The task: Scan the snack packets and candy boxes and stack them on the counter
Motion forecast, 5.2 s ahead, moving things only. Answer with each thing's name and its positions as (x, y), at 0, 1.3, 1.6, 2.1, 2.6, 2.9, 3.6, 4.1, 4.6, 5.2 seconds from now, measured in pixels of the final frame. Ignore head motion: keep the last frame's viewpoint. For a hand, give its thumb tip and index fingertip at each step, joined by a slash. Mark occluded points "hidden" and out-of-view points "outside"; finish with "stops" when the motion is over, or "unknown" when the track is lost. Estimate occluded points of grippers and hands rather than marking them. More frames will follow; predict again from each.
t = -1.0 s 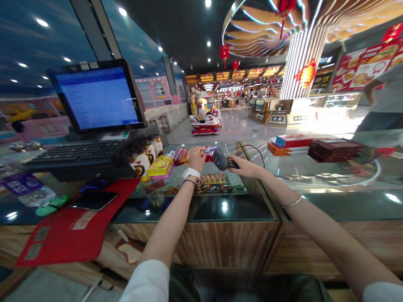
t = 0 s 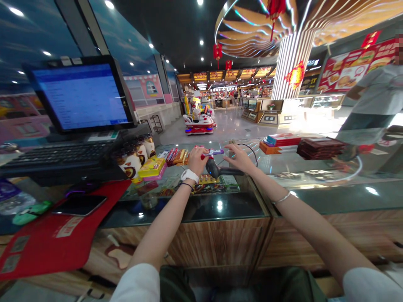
blue-purple candy stick pack: (215, 153) (271, 138) (268, 136) (270, 136) (270, 137) (271, 136) (269, 141) stops
left hand: (207, 156)/(208, 156) (262, 156)/(263, 146) (264, 154)/(265, 143) (264, 155)/(268, 144) (264, 155)/(268, 144) (263, 153)/(265, 141) (235, 156)/(234, 146) (198, 157)/(199, 150) (204, 161)/(203, 156) (202, 157)/(204, 153)
right hand: (224, 158)/(222, 149) (270, 143)/(271, 146) (269, 141)/(269, 143) (271, 143)/(269, 142) (274, 149)/(268, 142) (274, 148)/(268, 140) (245, 155)/(242, 144) (217, 155)/(207, 147) (210, 156)/(199, 153) (207, 155)/(200, 151)

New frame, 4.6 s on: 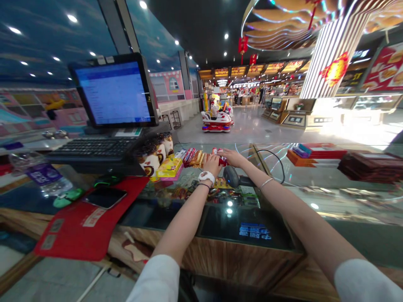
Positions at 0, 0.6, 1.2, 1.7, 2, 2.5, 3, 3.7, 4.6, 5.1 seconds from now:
black handheld barcode scanner: (237, 179) (237, 179) (237, 179) (237, 179) (237, 179) (237, 179) (236, 177) (244, 158) (242, 160) (236, 170)
purple and white candy stick pack: (227, 155) (224, 157) (233, 154) (245, 158) (244, 159) (230, 154) (229, 154) (221, 153) (220, 153) (224, 150)
left hand: (221, 164)/(221, 158) (221, 160)/(222, 156) (229, 158)/(232, 152) (235, 161)/(238, 155) (235, 162)/(237, 157) (221, 158)/(222, 155) (220, 160)/(221, 155) (217, 158)/(218, 155) stops
right hand: (228, 159)/(217, 155) (225, 158)/(219, 153) (237, 156)/(233, 151) (254, 162)/(249, 154) (253, 162)/(249, 153) (243, 187)/(239, 160) (245, 185)/(238, 175) (246, 168)/(248, 147) (244, 170)/(246, 148) (242, 179)/(235, 160)

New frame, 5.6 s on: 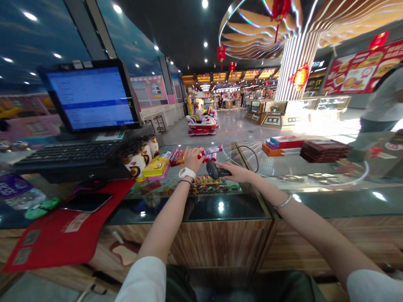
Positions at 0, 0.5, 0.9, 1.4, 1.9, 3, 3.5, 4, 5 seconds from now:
purple and white candy stick pack: (212, 150) (233, 151) (267, 156) (291, 154) (290, 149) (289, 149) (290, 150) (289, 150) hidden
left hand: (204, 156)/(205, 151) (224, 155)/(224, 150) (257, 159)/(258, 152) (280, 158)/(282, 156) (281, 157)/(283, 155) (284, 159)/(285, 151) (286, 160)/(287, 154) (289, 160)/(286, 155) (268, 151)/(267, 141)
right hand: (222, 177)/(214, 162) (244, 156)/(240, 144) (276, 166)/(272, 155) (297, 166)/(293, 158) (294, 160)/(289, 154) (289, 160)/(288, 152) (292, 160)/(289, 152) (291, 160)/(289, 153) (272, 153)/(269, 144)

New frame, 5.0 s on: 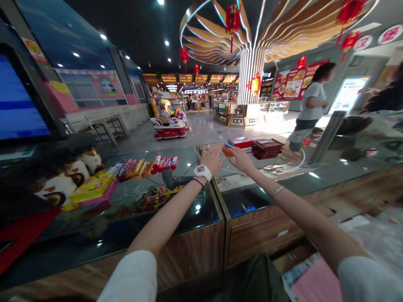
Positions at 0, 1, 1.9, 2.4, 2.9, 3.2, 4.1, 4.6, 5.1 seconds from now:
black handheld barcode scanner: (176, 181) (176, 181) (176, 181) (176, 181) (176, 181) (176, 181) (176, 181) (176, 183) (177, 170)
red and white candy stick pack: (157, 160) (157, 160) (156, 164) (165, 161) (171, 166) (171, 167) (166, 163) (166, 163) (160, 166)
left hand: (223, 157)/(223, 148) (160, 172)/(157, 166) (158, 165)/(157, 161) (163, 165)/(165, 158) (167, 169)/(168, 163) (167, 170)/(166, 166) (158, 169)/(158, 165) stops
right hand: (229, 157)/(226, 149) (168, 168)/(157, 161) (163, 162)/(157, 160) (173, 160)/(167, 157) (178, 168)/(172, 162) (181, 168)/(175, 164) (181, 194)/(175, 172) (182, 191)/(176, 176) (184, 180)/(179, 168)

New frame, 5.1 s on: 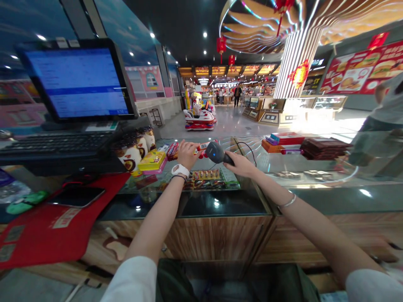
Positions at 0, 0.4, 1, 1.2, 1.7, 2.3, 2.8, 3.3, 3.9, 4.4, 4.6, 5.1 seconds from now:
black handheld barcode scanner: (220, 154) (224, 153) (222, 154) (221, 155) (215, 169) (217, 166) stops
red and white candy stick pack: (202, 148) (204, 147) (203, 147) (203, 148) (206, 147) (224, 142) (266, 145) (295, 146) stops
left hand: (200, 150)/(200, 147) (198, 151)/(199, 148) (197, 152)/(198, 149) (198, 152)/(199, 149) (200, 151)/(200, 148) (214, 147)/(214, 142) (254, 150)/(254, 144) (281, 151)/(283, 143) (286, 156)/(288, 150) stops
right hand: (225, 164)/(221, 152) (224, 162)/(226, 157) (224, 163)/(225, 158) (223, 164)/(224, 159) (220, 176)/(216, 167) (237, 153)/(235, 149) (275, 159)/(271, 150) (297, 164)/(294, 153) (298, 160)/(296, 150) stops

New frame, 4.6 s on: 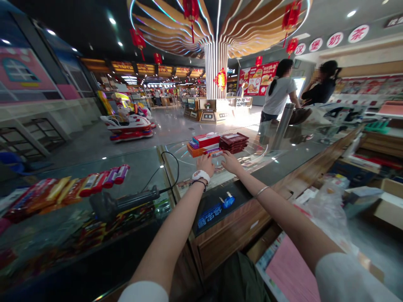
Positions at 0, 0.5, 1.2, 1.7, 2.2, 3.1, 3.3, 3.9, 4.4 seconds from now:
pink and white candy stick pack: (122, 174) (122, 174) (122, 174) (122, 174) (122, 174) (122, 174) (123, 187) (109, 185) (94, 187)
left hand: (212, 164)/(213, 158) (212, 164)/(214, 156) (211, 165)/(212, 156) (180, 180)/(182, 167) (97, 184)/(105, 177) (116, 194)/(125, 185) (113, 197)/(123, 186) (109, 190)/(113, 180) (96, 190)/(102, 179)
right hand: (223, 161)/(219, 154) (223, 161)/(219, 155) (221, 162)/(218, 152) (193, 169)/(188, 161) (142, 184)/(129, 176) (138, 187)/(120, 185) (134, 190)/(121, 190) (119, 186)/(113, 184) (103, 186)/(95, 184)

